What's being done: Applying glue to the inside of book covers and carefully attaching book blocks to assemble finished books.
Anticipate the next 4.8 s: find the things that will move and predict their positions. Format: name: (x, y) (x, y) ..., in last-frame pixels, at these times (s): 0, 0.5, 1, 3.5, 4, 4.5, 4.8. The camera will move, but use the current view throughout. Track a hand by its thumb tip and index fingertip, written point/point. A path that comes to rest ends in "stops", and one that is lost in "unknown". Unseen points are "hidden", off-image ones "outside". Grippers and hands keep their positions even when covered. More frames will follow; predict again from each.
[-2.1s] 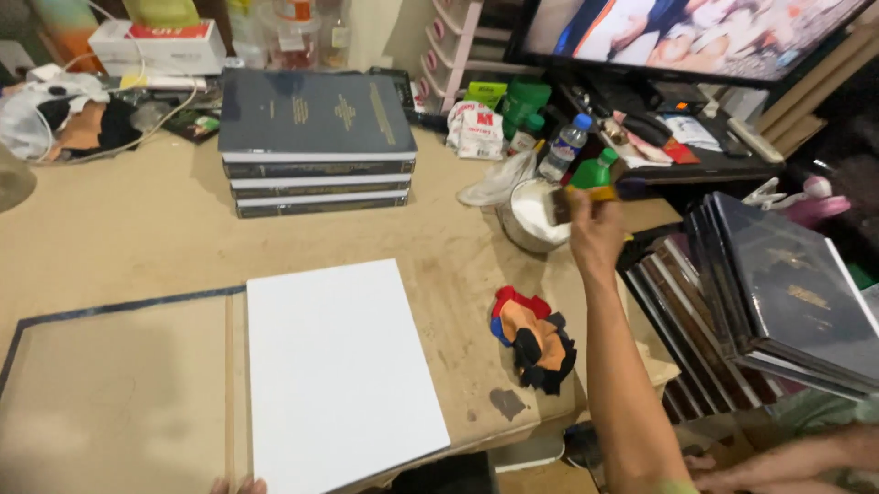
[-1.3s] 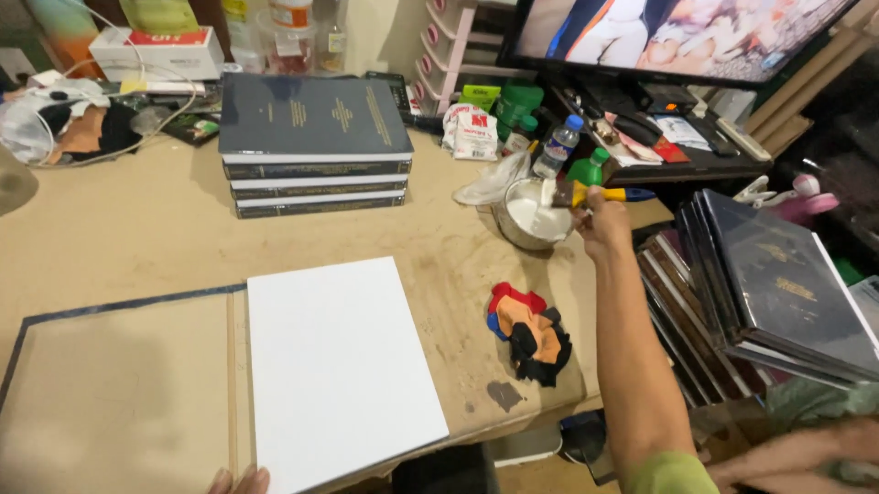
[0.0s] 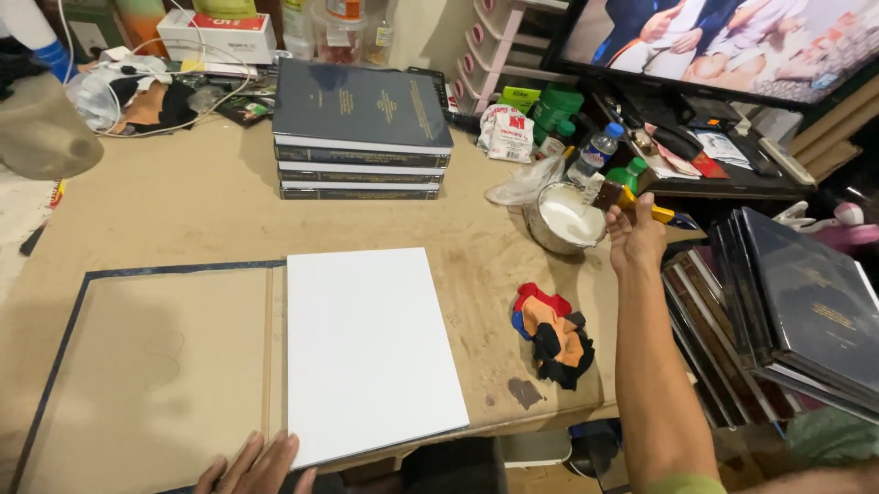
yellow-handled glue brush: (632, 203) (625, 218) (522, 253) (351, 297) (348, 349) (356, 343) (391, 228)
right hand: (648, 194)/(637, 206) (639, 220)/(628, 221) (537, 243)/(519, 247) (355, 309)/(344, 303) (360, 338)/(345, 339) (379, 315)/(367, 313) (385, 249)/(379, 236)

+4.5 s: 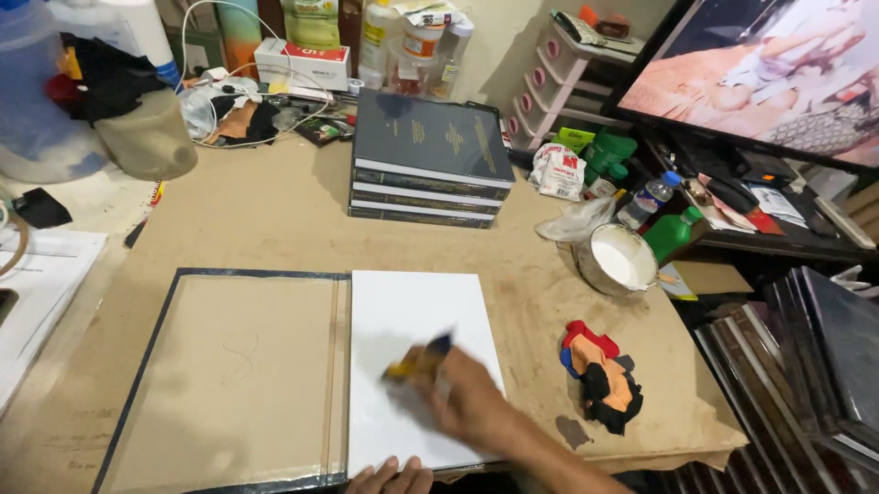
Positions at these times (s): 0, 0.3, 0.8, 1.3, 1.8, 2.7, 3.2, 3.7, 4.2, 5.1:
yellow-handled glue brush: (415, 364) (456, 256) (381, 468) (405, 428) (422, 394) (392, 469) (456, 452) (459, 480) (364, 458) (437, 345)
dark hardcover book with white pages: (351, 370) (350, 366) (330, 390) (354, 369) (352, 371) (353, 368) (352, 368) (353, 374) stops
right hand: (439, 339)/(427, 335) (448, 275)/(444, 262) (394, 467)/(383, 456) (392, 450)/(389, 451) (413, 424)/(407, 407) (414, 469)/(406, 472) (446, 453)/(430, 461) (446, 475)/(439, 474) (362, 444)/(370, 453) (432, 353)/(428, 354)

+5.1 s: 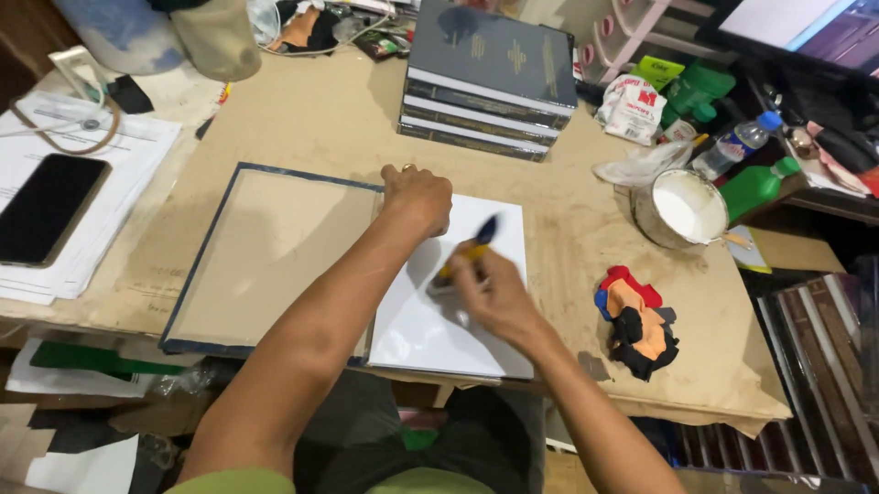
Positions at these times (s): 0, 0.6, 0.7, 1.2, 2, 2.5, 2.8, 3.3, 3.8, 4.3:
yellow-handled glue brush: (467, 255) (494, 270) (485, 272) (541, 286) (647, 349) (494, 310) (528, 294) (451, 303) (449, 255) (405, 248)
left hand: (428, 216)/(431, 211) (434, 214)/(434, 208) (431, 214)/(432, 207) (430, 218)/(433, 211) (421, 222)/(427, 217) (427, 387)/(419, 351) (429, 386)/(419, 355) (437, 356)/(421, 351) (416, 357)/(419, 354) (401, 350)/(410, 360)
right hand: (460, 261)/(457, 264) (489, 276)/(482, 280) (476, 283)/(473, 284) (521, 289)/(515, 301) (632, 345)/(606, 349) (482, 316)/(474, 316) (514, 299)/(518, 283) (463, 297)/(456, 297) (460, 261)/(453, 281) (417, 240)/(426, 274)

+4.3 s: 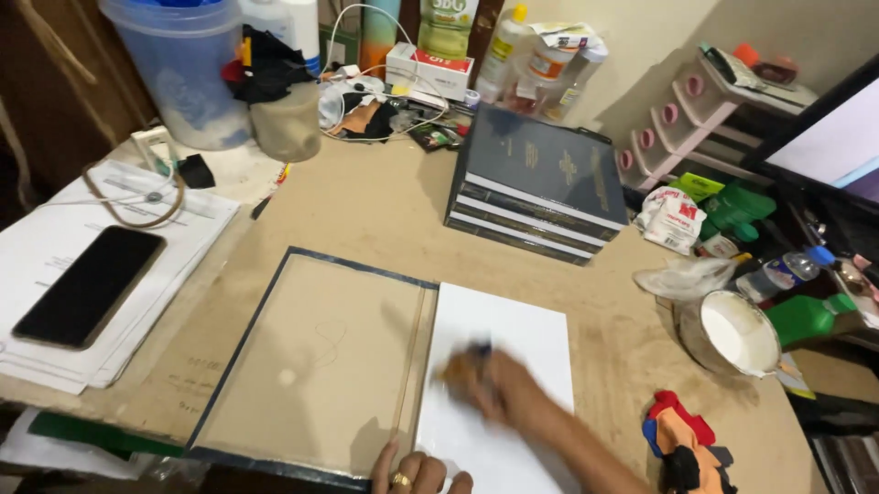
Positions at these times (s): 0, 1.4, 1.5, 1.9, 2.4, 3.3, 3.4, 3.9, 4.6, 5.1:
yellow-handled glue brush: (461, 364) (531, 443) (569, 421) (538, 339) (408, 362) (494, 371) (529, 341) (496, 310) (414, 419) (401, 388)
dark hardcover book with white pages: (426, 377) (424, 381) (428, 375) (424, 392) (419, 389) stops
left hand: (446, 478)/(455, 490) outside/(461, 475) outside/(461, 475) (435, 445)/(423, 399) (336, 367)/(340, 344) stops
right hand: (476, 358)/(481, 394) (552, 430)/(530, 428) (553, 432)/(545, 426) (518, 351)/(512, 342) (437, 365)/(410, 373) (480, 392)/(477, 374) (521, 349)/(519, 333) (477, 321)/(480, 314) (406, 442)/(396, 431) (413, 390)/(407, 394)

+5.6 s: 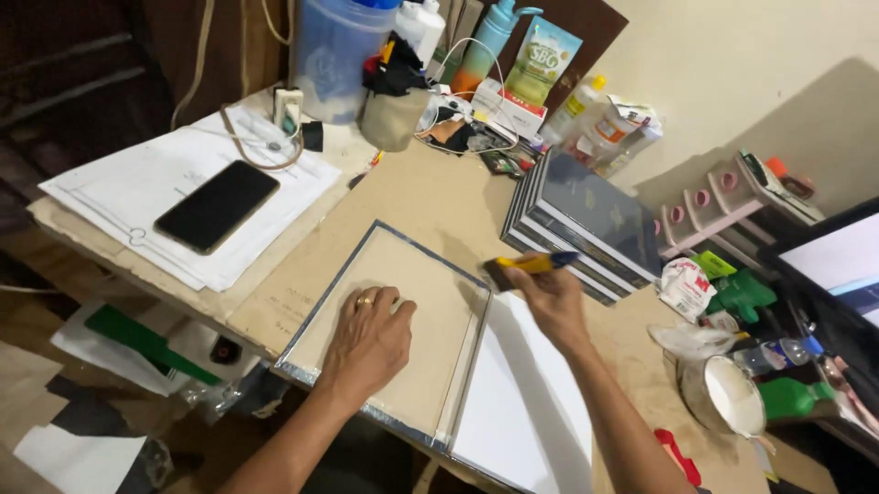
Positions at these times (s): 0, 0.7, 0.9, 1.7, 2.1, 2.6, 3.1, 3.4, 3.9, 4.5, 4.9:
yellow-handled glue brush: (529, 265) (499, 280) (521, 249) (494, 471) (480, 385) (510, 233) (731, 463) (733, 457) (766, 483) stops
dark hardcover book with white pages: (472, 368) (468, 373) (470, 365) (473, 364) (471, 360) (470, 366) (485, 381) (472, 374) (511, 382) (497, 383) (489, 390)
left hand: (400, 326)/(409, 312) (393, 326)/(402, 310) (392, 322)/(402, 305) (384, 303)/(387, 283) (394, 309)/(349, 275) (370, 300)/(338, 270) (399, 286)/(391, 309) (396, 272)/(387, 294) (429, 312)/(405, 335) (349, 348)/(351, 325) (391, 318)/(393, 323)
right hand: (508, 274)/(513, 263) (484, 291)/(486, 282) (505, 257)/(508, 250) (503, 480)/(489, 463) (474, 389)/(465, 389) (500, 248)/(506, 253) (735, 453)/(723, 457) (739, 467)/(732, 458) (637, 456)/(600, 439) (645, 483)/(602, 450) (605, 475)/(582, 461)

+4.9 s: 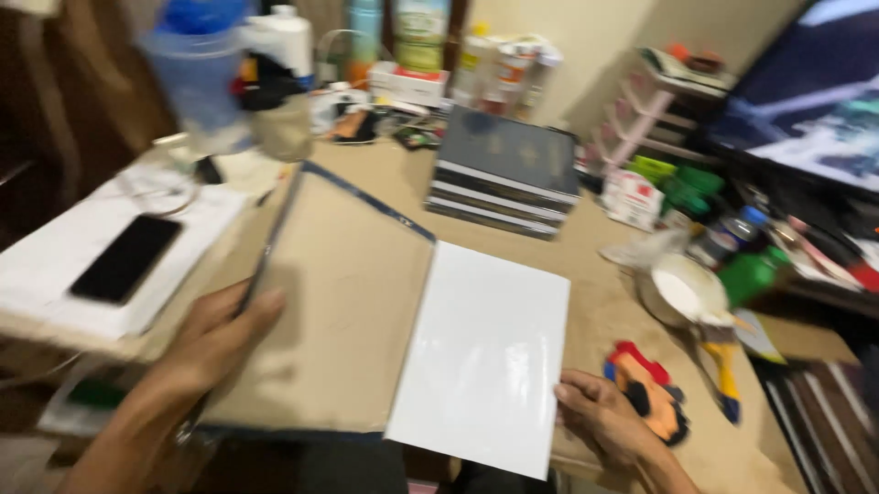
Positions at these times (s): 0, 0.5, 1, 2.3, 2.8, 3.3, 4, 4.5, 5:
dark hardcover book with white pages: (412, 340) (409, 357) (411, 352) (458, 301) (456, 292) (454, 286) (438, 248) (437, 249) (434, 275)
left hand: (277, 298)/(291, 304) (284, 304)/(304, 305) (296, 289)/(287, 286) (480, 333)/(452, 368) unknown
right hand: (555, 388)/(537, 382) (545, 379)/(533, 381) (546, 377)/(561, 383) unknown

